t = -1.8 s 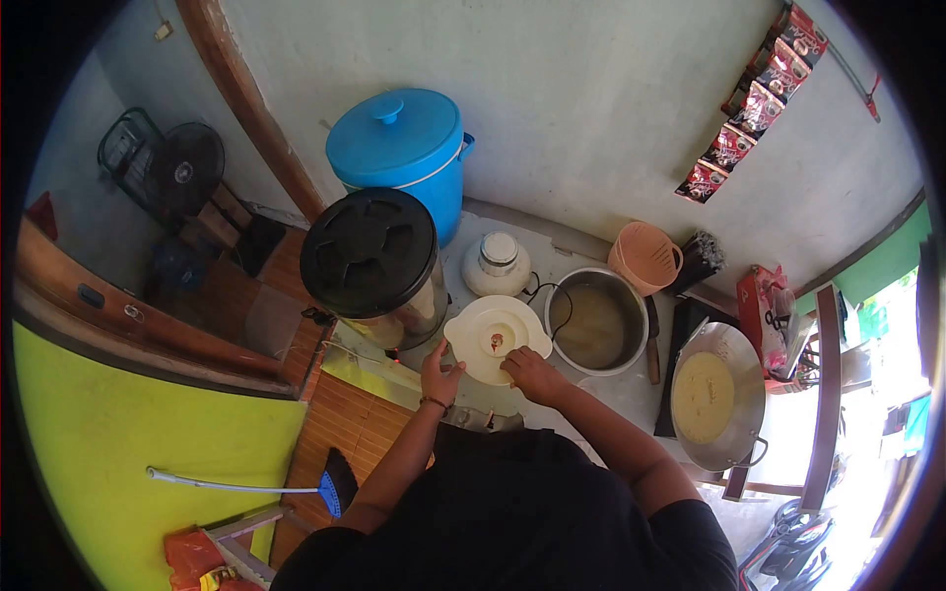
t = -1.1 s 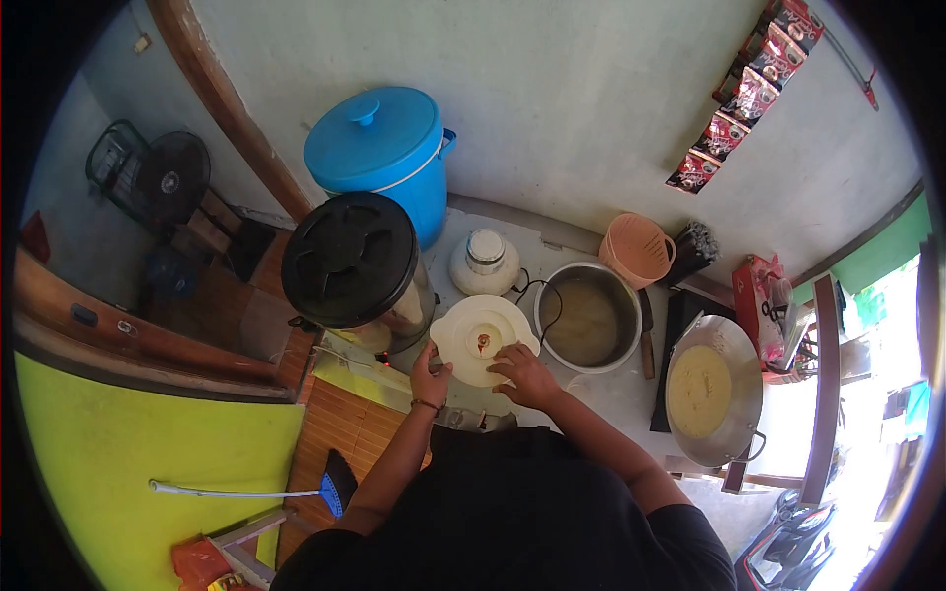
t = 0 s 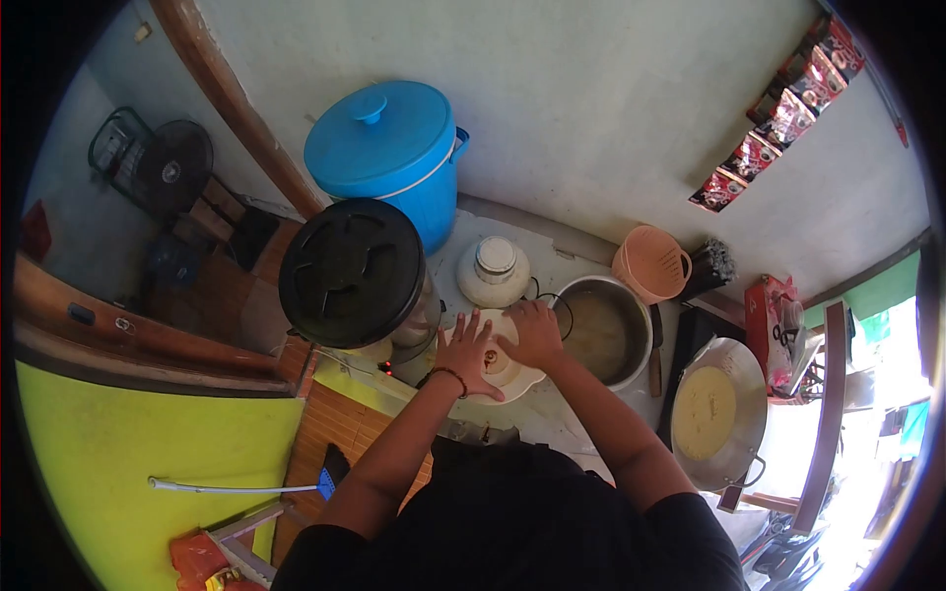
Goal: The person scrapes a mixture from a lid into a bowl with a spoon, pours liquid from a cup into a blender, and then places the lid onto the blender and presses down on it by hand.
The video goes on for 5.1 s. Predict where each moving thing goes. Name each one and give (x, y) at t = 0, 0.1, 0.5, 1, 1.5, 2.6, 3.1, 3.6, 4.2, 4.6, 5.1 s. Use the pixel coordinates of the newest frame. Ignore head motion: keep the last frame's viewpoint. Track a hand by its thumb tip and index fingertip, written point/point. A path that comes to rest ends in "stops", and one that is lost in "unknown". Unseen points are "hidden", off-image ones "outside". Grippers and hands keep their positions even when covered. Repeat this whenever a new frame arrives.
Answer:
white round chopper lid: (494, 358) (496, 359) (498, 378) (500, 401) stops
white chopper motor unit with black cord: (494, 269) (494, 269) (483, 268) (496, 249) (491, 346) (488, 362) (486, 360) (486, 362) (485, 357) (483, 357) (494, 354)
right hand: (502, 346)/(510, 304) (499, 315)/(503, 276) (486, 280)/(479, 240) (503, 282)/(481, 247) (504, 363)/(476, 330) (490, 389)/(474, 332) (479, 383)/(484, 328) (505, 385)/(465, 340) (482, 381)/(482, 325) (483, 379)/(479, 330) (520, 346)/(510, 318)

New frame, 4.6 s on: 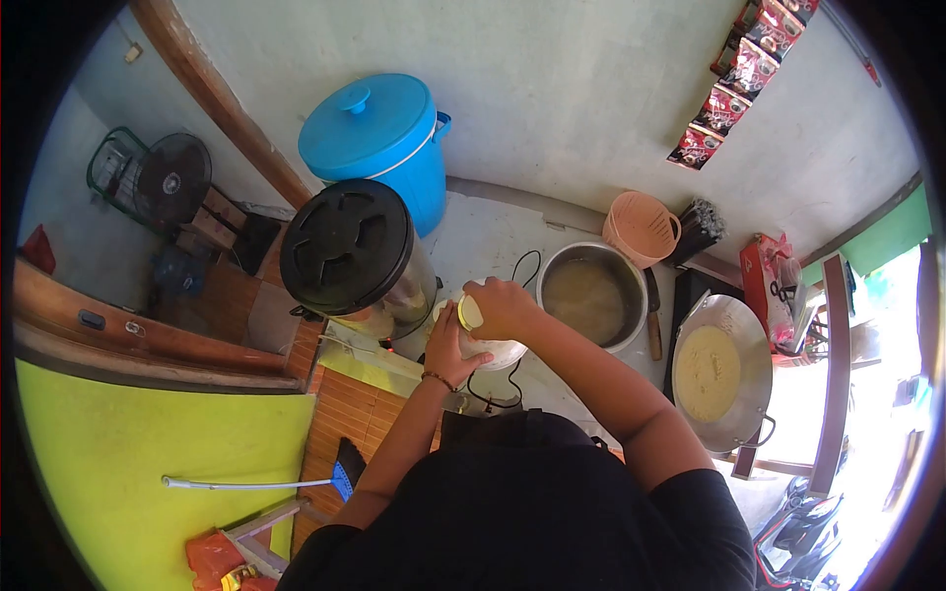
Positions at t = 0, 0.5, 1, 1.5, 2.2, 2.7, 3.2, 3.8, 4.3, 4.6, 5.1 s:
left hand: (489, 358)/(457, 305) (460, 284)/(478, 274) (472, 307)/(476, 283) (473, 307)/(474, 284) (471, 306)/(467, 281) stops
right hand: (476, 339)/(470, 293) (510, 305)/(499, 280) (489, 308)/(487, 284) (487, 308)/(486, 285) (482, 311)/(485, 287) stops

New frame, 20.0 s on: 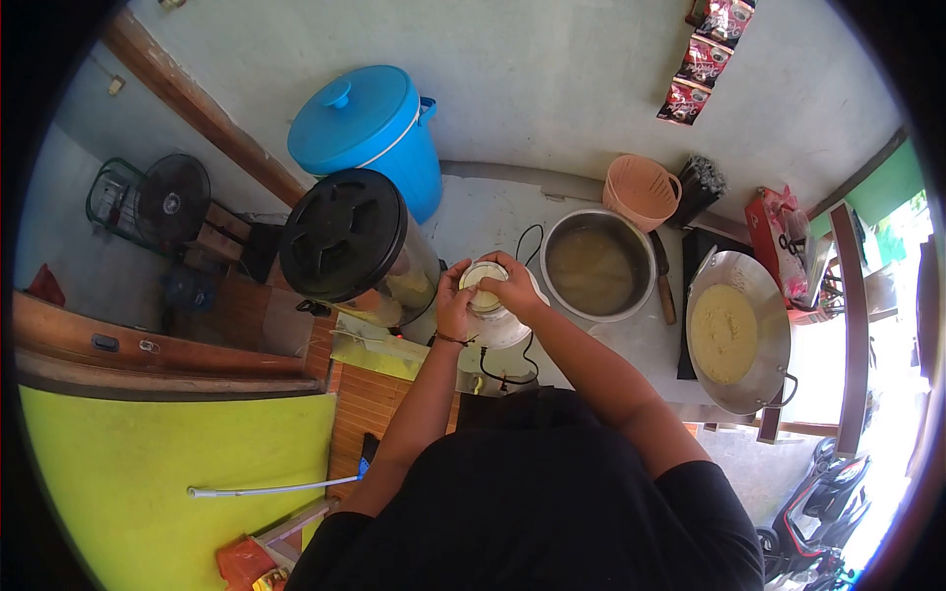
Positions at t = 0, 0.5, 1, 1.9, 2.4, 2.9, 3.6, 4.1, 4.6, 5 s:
right hand: (481, 285)/(479, 267) (481, 285)/(480, 267) (481, 285)/(479, 266) (482, 285)/(481, 266) (449, 367)/(448, 321) (458, 335)/(458, 306) (479, 291)/(470, 271) (483, 285)/(483, 265) stops

